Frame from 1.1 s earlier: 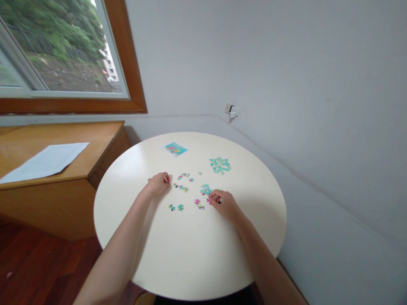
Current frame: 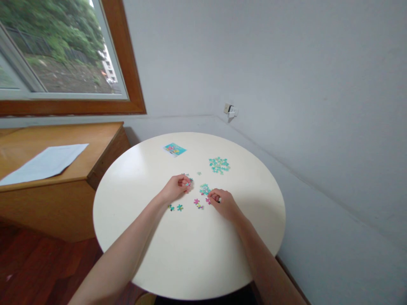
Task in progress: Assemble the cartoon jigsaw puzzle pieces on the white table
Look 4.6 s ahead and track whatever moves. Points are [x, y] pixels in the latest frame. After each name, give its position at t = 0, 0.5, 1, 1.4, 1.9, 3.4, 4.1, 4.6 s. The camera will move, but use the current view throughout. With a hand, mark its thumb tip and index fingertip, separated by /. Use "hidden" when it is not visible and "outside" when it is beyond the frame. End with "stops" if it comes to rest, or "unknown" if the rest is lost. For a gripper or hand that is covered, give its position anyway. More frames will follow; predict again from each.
pink and teal jigsaw piece: [190, 184] [199, 194] [199, 194] [200, 194] [200, 194] [200, 196] [202, 195] [202, 198]
left hand: [193, 187]/[189, 184] [203, 196]/[194, 191] [202, 195]/[195, 192] [203, 196]/[196, 194] [205, 197]/[198, 195] [204, 196]/[198, 195] [203, 196]/[199, 197] [202, 199]/[200, 201]
right hand: [211, 199]/[208, 200] [205, 198]/[199, 192] [205, 199]/[201, 197] [204, 197]/[201, 195] [203, 197]/[201, 195] [202, 198]/[203, 197] stops

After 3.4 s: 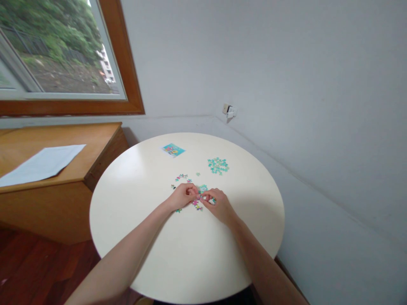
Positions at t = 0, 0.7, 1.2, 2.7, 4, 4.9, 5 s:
left hand: [203, 197]/[196, 196] [202, 197]/[198, 197] [200, 200]/[199, 202] [201, 202]/[200, 201] [201, 200]/[204, 199] stops
right hand: [201, 199]/[201, 198] [204, 198]/[202, 197] [202, 201]/[202, 200] [205, 199]/[202, 198] [212, 194]/[207, 191] stops

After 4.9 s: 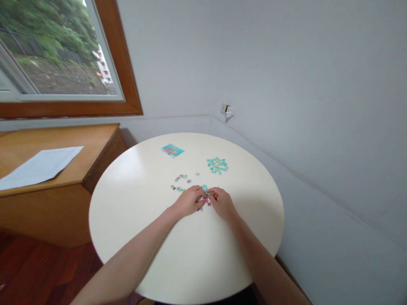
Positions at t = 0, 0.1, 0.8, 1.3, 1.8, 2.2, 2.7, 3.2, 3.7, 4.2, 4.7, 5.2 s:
left hand: [202, 201]/[206, 201] [202, 201]/[206, 201] [198, 198]/[203, 202] [196, 199]/[205, 201] [196, 199]/[206, 201] [196, 199]/[206, 201] [196, 199]/[207, 201] [195, 200]/[206, 201] [195, 200]/[207, 201] [197, 204]/[206, 202] [199, 201]/[206, 202] [196, 195]/[205, 193]
right hand: [212, 195]/[206, 194] [212, 196]/[206, 194] [212, 194]/[208, 195] [208, 202]/[209, 205] [209, 205]/[208, 200] [209, 205]/[207, 202] [208, 204]/[207, 201] [207, 202]/[207, 200] [207, 202]/[207, 201] [207, 207]/[205, 208] [209, 204]/[209, 208] [212, 191]/[211, 183]

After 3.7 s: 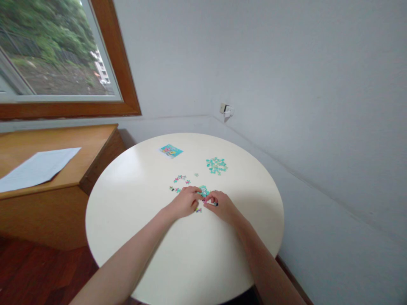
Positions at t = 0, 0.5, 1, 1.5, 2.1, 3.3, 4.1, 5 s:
left hand: [194, 201]/[206, 201] [196, 205]/[205, 203] [198, 202]/[205, 203] [195, 196]/[204, 194] [184, 187]/[191, 185] [174, 181]/[180, 180] [193, 203]/[202, 204] [193, 203]/[203, 204]
right hand: [206, 203]/[206, 202] [206, 208]/[204, 209] [208, 205]/[208, 209] [211, 192]/[210, 184] [210, 192]/[210, 179] [204, 205]/[208, 205] [206, 204]/[207, 204] [207, 200]/[206, 202]

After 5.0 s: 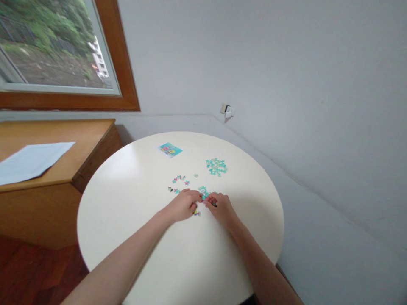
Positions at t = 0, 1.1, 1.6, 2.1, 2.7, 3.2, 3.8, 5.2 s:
left hand: [192, 205]/[203, 206] [192, 205]/[203, 206] [192, 205]/[203, 207] [191, 205]/[204, 204] [183, 190]/[192, 189] [178, 186]/[185, 186] [180, 188]/[187, 188] [166, 182]/[172, 182]
right hand: [207, 202]/[206, 204] [205, 203]/[204, 205] [209, 201]/[204, 204] [210, 200]/[204, 202] [212, 197]/[207, 200] [212, 199]/[206, 201] [210, 201]/[205, 202] [202, 206]/[196, 209]

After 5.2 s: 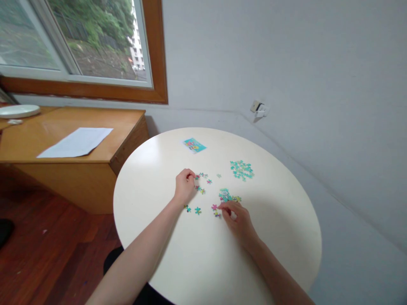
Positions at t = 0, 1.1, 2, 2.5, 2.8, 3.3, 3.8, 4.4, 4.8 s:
left hand: [190, 177]/[196, 178] [186, 176]/[190, 177] [182, 177]/[186, 178] [183, 177]/[186, 179] [184, 177]/[188, 179] [183, 178]/[187, 179] [184, 178]/[187, 179] [185, 179]/[189, 181] [190, 171]/[193, 171]
right hand: [225, 208]/[218, 210] [233, 205]/[226, 207] [238, 215]/[230, 219] [237, 216]/[229, 220] [235, 218]/[227, 221] [232, 220]/[226, 226] [235, 215]/[227, 218] [228, 185]/[221, 181] [228, 170]/[225, 169]

